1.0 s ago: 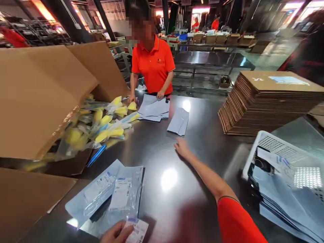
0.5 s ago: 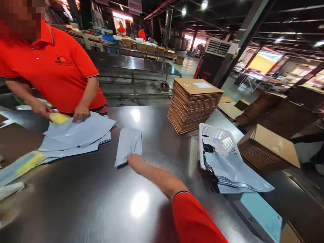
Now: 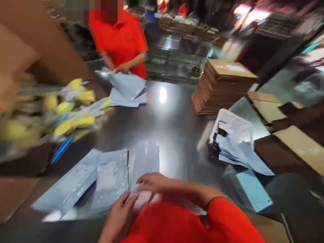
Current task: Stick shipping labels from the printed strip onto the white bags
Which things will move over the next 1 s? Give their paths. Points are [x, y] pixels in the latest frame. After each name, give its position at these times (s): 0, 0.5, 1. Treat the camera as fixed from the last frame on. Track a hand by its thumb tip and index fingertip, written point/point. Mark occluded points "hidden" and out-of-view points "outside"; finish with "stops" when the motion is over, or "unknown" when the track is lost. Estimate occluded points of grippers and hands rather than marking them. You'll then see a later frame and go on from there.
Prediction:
printed strip of shipping labels: [142, 198] [136, 221] [105, 238]
single shipping label: hidden [150, 170] [149, 152]
right hand: [139, 192]/[139, 188] [154, 157]/[154, 158] [150, 163]/[152, 147]

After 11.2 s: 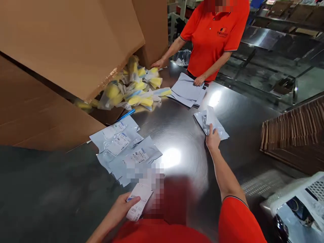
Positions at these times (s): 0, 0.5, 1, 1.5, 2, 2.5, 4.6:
printed strip of shipping labels: [132, 213] [140, 199] [121, 221] [116, 209] outside hidden [118, 181]
filled white mailer bag: [211, 126] [182, 171] [188, 165] [194, 176] [146, 174] stops
single shipping label: [212, 118] [197, 136] [188, 160] [194, 173] hidden hidden hidden
stack of empty white mailer bags: [299, 229] [299, 229] [299, 229] [299, 229] hidden hidden outside
right hand: [208, 135]/[214, 125] [202, 155]/[208, 143] [189, 162]/[196, 153] [187, 177]/[191, 168] [142, 169]/[152, 158] [66, 206]/[78, 188] outside

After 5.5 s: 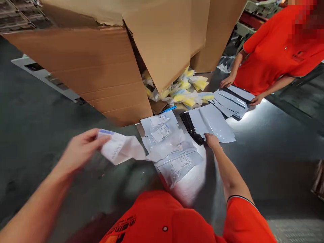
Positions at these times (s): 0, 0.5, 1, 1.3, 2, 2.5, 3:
printed strip of shipping labels: [120, 148] [97, 147] [132, 145] [145, 160] [167, 198] [156, 172] hidden
stack of empty white mailer bags: [209, 124] [247, 140] [214, 118] [214, 118] [214, 118] [213, 114] [214, 115]
left hand: [114, 139]/[113, 139] [93, 138]/[95, 139] [134, 138]/[133, 143] [151, 152]/[144, 158] unknown
right hand: [208, 138]/[205, 136] [283, 124]/[277, 129] [178, 115]/[179, 108] [161, 158]/[162, 154] [176, 195]/[176, 195] [210, 130]/[212, 128] [209, 123]/[208, 126]

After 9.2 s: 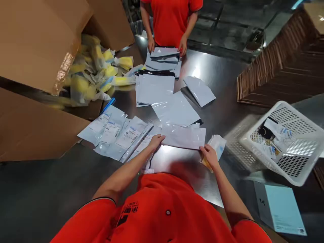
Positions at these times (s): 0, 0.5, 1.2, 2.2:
left hand: [167, 134]/[163, 139] [165, 137]/[160, 143] [166, 134]/[165, 139] [167, 128]/[168, 131]
right hand: [200, 145]/[202, 150] [199, 147]/[203, 153] [178, 137]/[177, 129] [168, 127]/[169, 130]

